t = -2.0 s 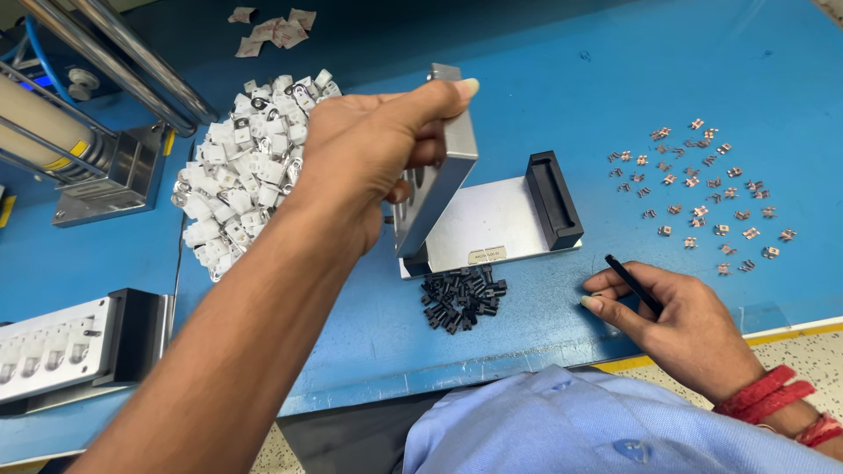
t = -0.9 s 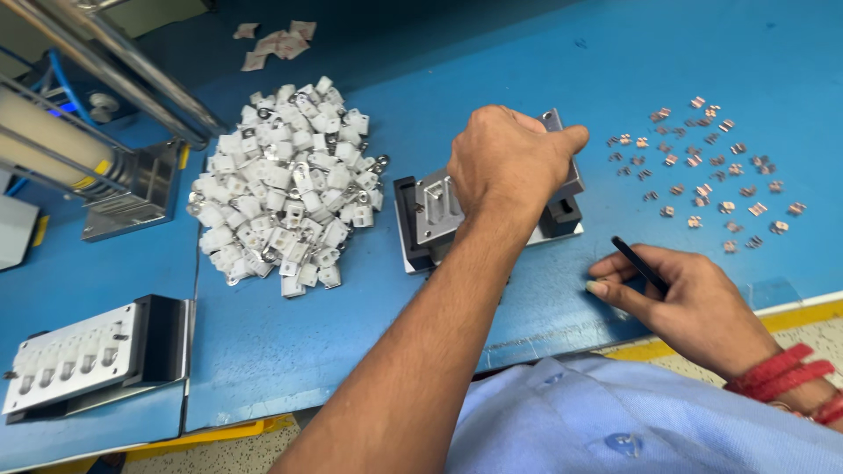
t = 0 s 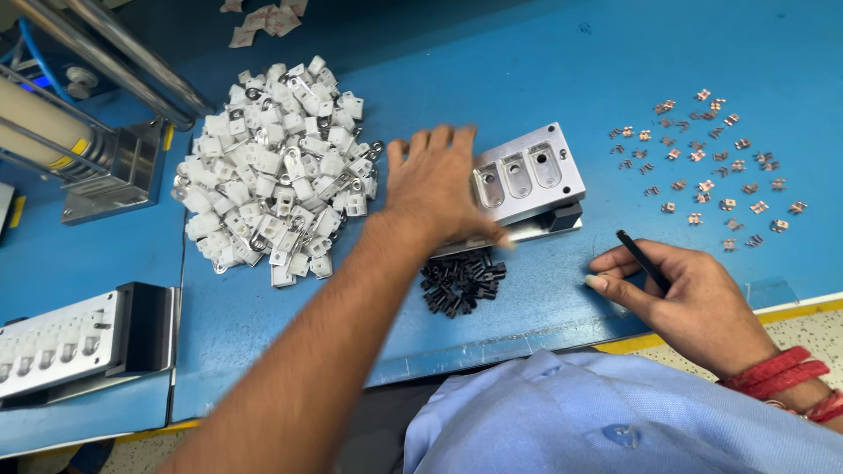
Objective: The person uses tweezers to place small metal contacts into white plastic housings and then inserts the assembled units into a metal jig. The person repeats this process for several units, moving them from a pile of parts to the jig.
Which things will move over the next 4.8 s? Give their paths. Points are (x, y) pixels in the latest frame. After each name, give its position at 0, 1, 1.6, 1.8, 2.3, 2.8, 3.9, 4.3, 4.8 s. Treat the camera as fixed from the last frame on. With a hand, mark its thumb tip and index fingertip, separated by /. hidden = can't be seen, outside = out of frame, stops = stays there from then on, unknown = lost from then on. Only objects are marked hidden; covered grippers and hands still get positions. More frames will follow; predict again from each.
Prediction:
black tweezers: (644, 262) (644, 267) (643, 268) (641, 268) (562, 204) (556, 216) (565, 220) (651, 183) (733, 234)
five-slot metal jig plate: (494, 187) (473, 193) stops
white plastic housing: (320, 266) (320, 266) (314, 274) (327, 299) (465, 264) (496, 286) (480, 271) (410, 194) (415, 210)
left hand: (509, 251)/(471, 128) (495, 251)/(430, 145) (332, 279)/(303, 294) (336, 303)/(320, 305) (451, 238)/(471, 225) (550, 329)/(524, 276) (497, 282)/(504, 250) (428, 204)/(405, 183) (507, 285)/(485, 272)
right hand: (589, 283)/(597, 278) (591, 291)/(595, 281) (617, 303)/(612, 288) (615, 310)/(616, 293) (519, 270)/(524, 235) (533, 290)/(537, 253) (550, 241)/(543, 224) (620, 201)/(623, 180) (711, 228)/(692, 225)

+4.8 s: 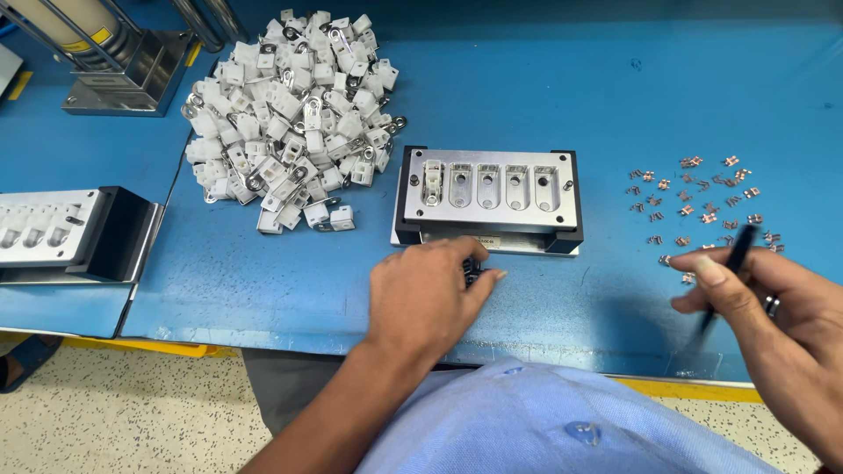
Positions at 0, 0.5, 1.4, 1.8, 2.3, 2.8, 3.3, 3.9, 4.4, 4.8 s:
black tweezers: (722, 287) (705, 256) (610, 263) (583, 288) (541, 264) (559, 216) (592, 278) (614, 250) (598, 251) (705, 231)
white plastic housing: (341, 219) (341, 219) (341, 219) (341, 219) (340, 214) (441, 234) (504, 247) (481, 261) (470, 245) (456, 179)
small black plastic insert: (472, 270) (498, 272) (552, 277) (550, 326) (488, 281) (487, 231) hidden hidden hidden hidden
left hand: (497, 278)/(478, 261) (525, 271)/(509, 264) (540, 265)/(546, 260) (532, 314)/(537, 283) (351, 227)/(338, 194) (447, 244)/(447, 204) (522, 262)/(521, 237) (497, 282)/(512, 252) (495, 253)/(515, 217) (477, 186)/(463, 140)
right hand: (704, 276)/(686, 270) (655, 272)/(687, 257) (578, 279)/(566, 263) (553, 328)/(534, 308) (510, 288)/(503, 280) (521, 238)/(510, 224) (570, 289)/(563, 277) (584, 263)/(578, 237) (567, 270)/(563, 238) (658, 236)/(663, 215)

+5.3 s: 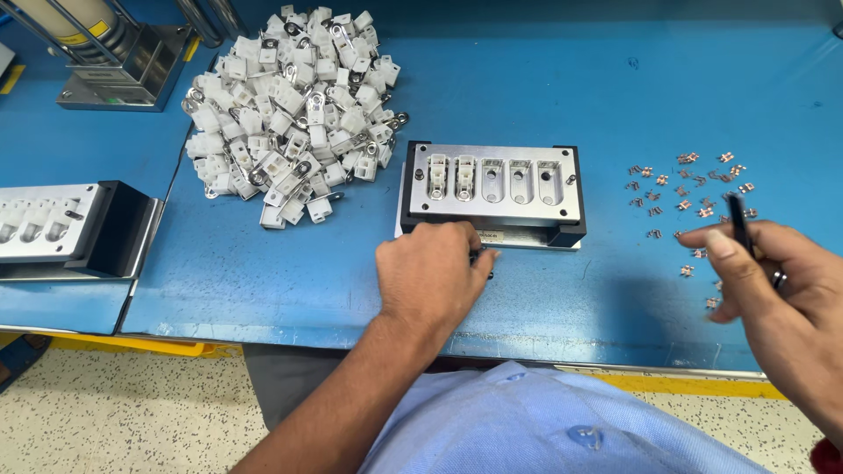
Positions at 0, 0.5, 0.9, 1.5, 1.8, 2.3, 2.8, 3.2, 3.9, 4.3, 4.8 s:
black tweezers: (743, 237) (695, 224) (619, 241) (583, 286) (582, 287) (599, 200) (611, 252) (689, 251) (721, 196) (757, 260) (694, 195)
white plastic housing: (319, 208) (319, 208) (319, 208) (319, 208) (325, 207) (475, 189) (519, 253) (513, 262) (502, 172) (496, 180) (496, 180)
small black plastic insert: hidden (521, 265) (558, 241) (531, 304) (531, 305) (538, 216) hidden hidden hidden hidden hidden
left hand: (497, 255)/(474, 253) (530, 273)/(514, 263) (539, 235)/(549, 249) (475, 272)/(465, 262) (340, 212)/(327, 195) (461, 189)/(453, 188) (536, 276)/(543, 244) (534, 277)/(538, 253) (521, 195)/(498, 155) (493, 194)/(472, 163) (498, 281)/(485, 275)
right hand: (715, 245)/(695, 238) (647, 251)/(679, 234) (589, 262)/(582, 233) (556, 316)/(545, 303) (547, 321)/(551, 315) (551, 231)/(548, 220) (586, 243)/(572, 253) (671, 255)/(677, 235) (687, 192)/(685, 179) (750, 243)/(755, 240) (643, 215)/(669, 205)

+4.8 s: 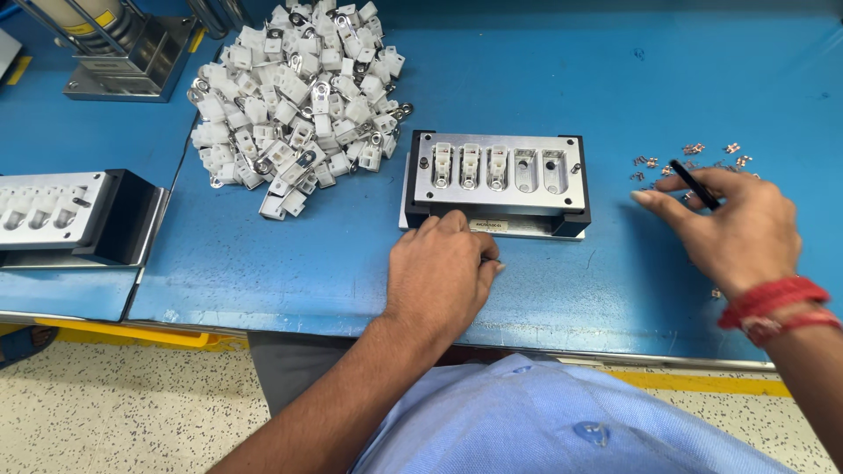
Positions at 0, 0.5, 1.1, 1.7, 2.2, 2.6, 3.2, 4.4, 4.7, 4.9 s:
black tweezers: (695, 186) (643, 231) (607, 241) (599, 265) (604, 232) (582, 208) (624, 235) (763, 226) (737, 212) (708, 196)
white plastic housing: (370, 157) (370, 157) (370, 157) (370, 150) (409, 188) (510, 224) (512, 245) (524, 172) stops
small black plastic insert: hidden (530, 233) (555, 233) (542, 278) (545, 245) hidden hidden hidden hidden hidden
left hand: (497, 269)/(485, 263) (514, 216)/(529, 229) (544, 224)/(542, 259) (389, 160)/(383, 146) (428, 186)/(413, 170) (529, 239)/(536, 210) (528, 272)/(538, 243) (478, 287)/(457, 252) (471, 284)/(446, 273) (472, 284)/(455, 270)
right hand: (644, 206)/(671, 196) (598, 246)/(594, 220) (567, 239)/(566, 210) (562, 295)/(552, 277) (562, 259)/(554, 239) (547, 224)/(544, 221) (594, 248)/(594, 222) (729, 235)/(721, 238) (685, 223)/(708, 223) (658, 216)/(690, 208)

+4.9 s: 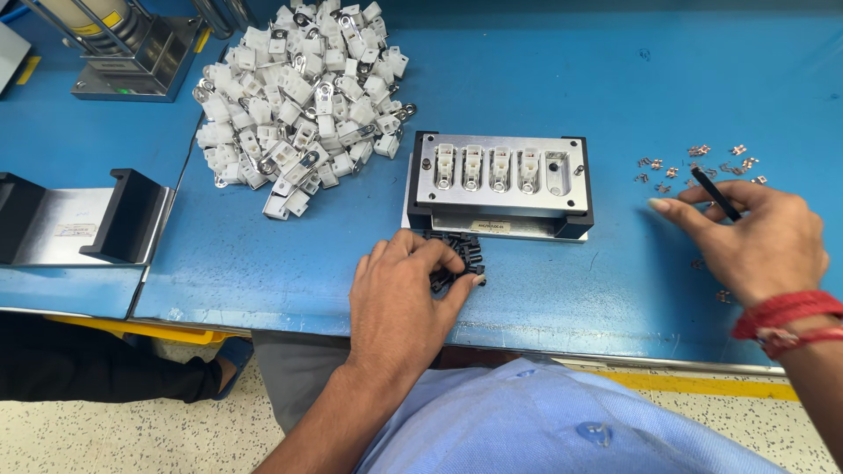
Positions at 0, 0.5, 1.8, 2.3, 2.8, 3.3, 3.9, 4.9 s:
black tweezers: (717, 195) (608, 236) (598, 247) (579, 170) (583, 257) (659, 245) (603, 257) (649, 265)
white plastic housing: (298, 203) (298, 203) (314, 180) (493, 179) (500, 262) (506, 264) (549, 272) (554, 172)
small black plastic insert: (465, 270) (517, 248) (542, 266) hidden hidden hidden hidden hidden
left hand: (474, 283)/(458, 269) (509, 234)/(523, 236) (321, 187)/(311, 166) (493, 189)/(490, 157) (520, 281)/(520, 258) (525, 282)/(518, 262) (576, 318)/(547, 228) (492, 190)/(490, 195)
right hand: (664, 215)/(698, 207) (575, 260)/(567, 236) (555, 275)/(552, 263) (535, 194)/(532, 192) (574, 276)/(569, 258) (617, 256)/(626, 229) (564, 280)/(557, 252) (596, 278)/(607, 260)

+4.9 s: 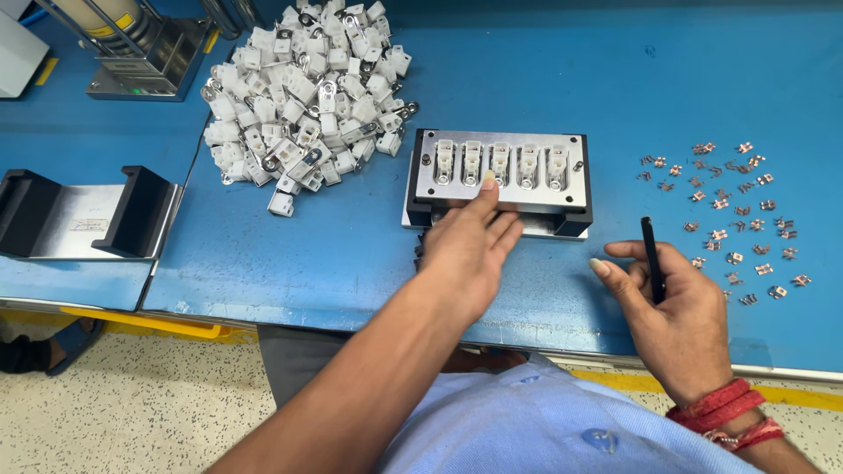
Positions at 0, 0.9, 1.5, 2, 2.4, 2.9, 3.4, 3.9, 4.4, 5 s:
black tweezers: (653, 261) (635, 264) (631, 265) (645, 269) (650, 275) (658, 278) (644, 268) (640, 261) (634, 276) (635, 265)
five-slot metal jig plate: (501, 167) (21, 217) (31, 205) (52, 194) (60, 195) (76, 201) (66, 194) stops
five-slot metal jig plate: hidden hidden hidden outside outside outside outside hidden hidden (426, 117)
white plastic housing: (444, 161) outside outside (2, 184) (10, 185) (25, 189) hidden hidden (20, 178) (20, 178)
white plastic housing: (472, 162) outside outside (25, 187) (33, 189) (50, 196) (46, 192) stops
white plastic housing: (499, 163) (15, 214) (21, 203) (47, 191) (57, 192) (72, 199) (67, 196) (60, 191) stops
white plastic housing: (528, 166) (41, 218) (45, 205) (72, 194) (80, 194) (92, 198) (87, 196) stops
white plastic housing: (557, 167) (65, 219) (70, 206) (96, 195) (102, 194) (112, 198) (107, 197) stops
left hand: (496, 185)/(494, 190) outside/(20, 236) outside/(30, 213) (28, 200)/(61, 211) (47, 197)/(76, 210) (64, 201)/(89, 217) (82, 185)/(109, 210) (41, 166)/(71, 194) unknown
right hand: (600, 273)/(612, 256) (593, 277)/(599, 268) (591, 279)/(598, 271) (599, 271)/(608, 263) (604, 275)/(614, 281) (608, 274)/(620, 285) (597, 272)/(605, 275) (595, 265)/(606, 261) (591, 276)/(598, 280) (591, 271)/(602, 268)

